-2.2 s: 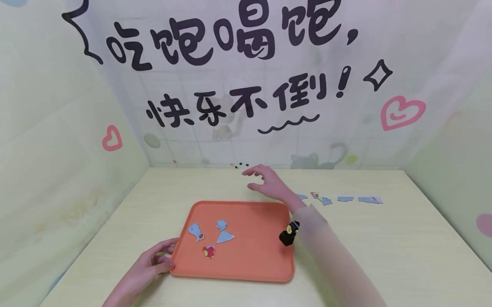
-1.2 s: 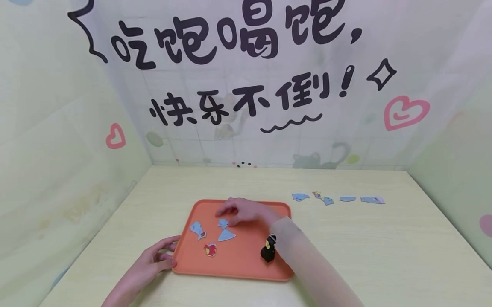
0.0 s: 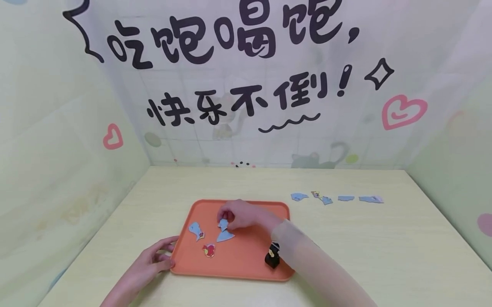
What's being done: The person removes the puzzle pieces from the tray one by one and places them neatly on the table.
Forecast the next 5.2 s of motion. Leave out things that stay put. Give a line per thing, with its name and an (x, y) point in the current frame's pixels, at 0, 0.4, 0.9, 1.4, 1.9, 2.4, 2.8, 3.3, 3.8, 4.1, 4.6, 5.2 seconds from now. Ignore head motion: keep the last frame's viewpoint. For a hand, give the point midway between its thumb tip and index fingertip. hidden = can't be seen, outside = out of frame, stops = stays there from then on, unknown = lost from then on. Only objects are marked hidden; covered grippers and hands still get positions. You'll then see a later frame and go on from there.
small jagged blue puzzle piece: (224, 224) (229, 225) (246, 224) (271, 225) (297, 231) (305, 234) stops
right hand: (216, 224) (220, 226) (238, 222) (263, 223) (288, 230) (295, 232) (295, 230) (295, 228) (295, 228) (294, 228) (284, 215) (247, 208)

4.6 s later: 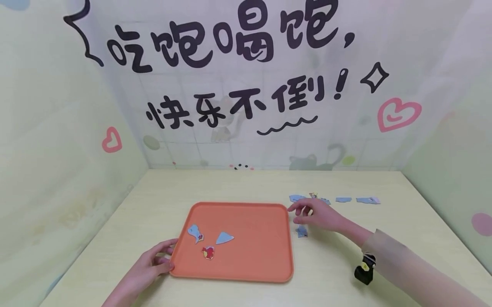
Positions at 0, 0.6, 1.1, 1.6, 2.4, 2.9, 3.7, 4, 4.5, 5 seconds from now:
triangular blue puzzle piece: (224, 238) (224, 238) (224, 238) (224, 238) (224, 239) (229, 236) (273, 217) (288, 218) (306, 223) (318, 227)
right hand: (283, 216) (246, 210) (220, 216) (213, 231) (218, 238) (222, 235) (264, 215) (280, 216) (297, 221) (310, 226)

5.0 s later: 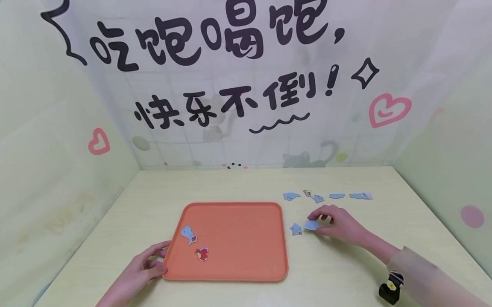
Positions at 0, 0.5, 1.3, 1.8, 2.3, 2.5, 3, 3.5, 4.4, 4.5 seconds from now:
right hand: (303, 224) (307, 228) (310, 227) (310, 228) (310, 226) (306, 220) (271, 203) (226, 201) (181, 233) (180, 234)

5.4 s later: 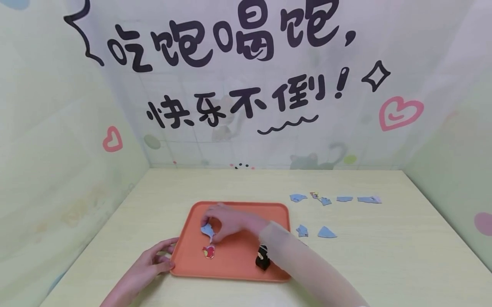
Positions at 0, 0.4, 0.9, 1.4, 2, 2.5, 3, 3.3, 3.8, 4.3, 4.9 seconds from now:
long blue puzzle piece with a red spot: (208, 232) (221, 221) (244, 215) (274, 215) (322, 224) (343, 225) (351, 230) (352, 231) (358, 233) (360, 233) (363, 235)
right hand: (199, 233) (210, 222) (232, 216) (262, 215) (311, 224) (332, 226) (338, 230) (339, 230) (348, 230) (355, 231) (361, 232)

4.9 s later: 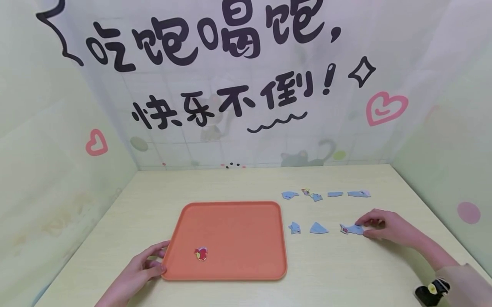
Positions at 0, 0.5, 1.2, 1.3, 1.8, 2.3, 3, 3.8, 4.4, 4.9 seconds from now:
right hand: (351, 227) (352, 226) (349, 222) (346, 219) (313, 202) (259, 199) (198, 231) (189, 255) (191, 255) (195, 252)

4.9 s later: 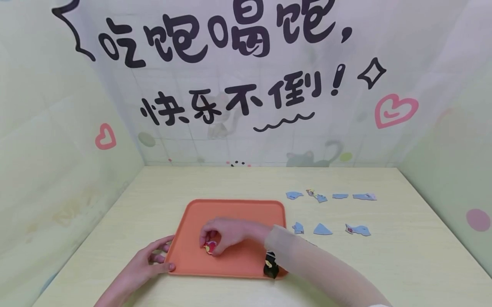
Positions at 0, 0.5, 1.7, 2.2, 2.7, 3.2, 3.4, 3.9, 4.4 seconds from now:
red and yellow puzzle piece: (210, 246) (223, 236) (297, 212) (334, 209) (366, 211) (379, 221) (383, 226) stops
right hand: (199, 249) (211, 238) (283, 213) (321, 210) (351, 210) (364, 219) (369, 223) (373, 226) (373, 226)

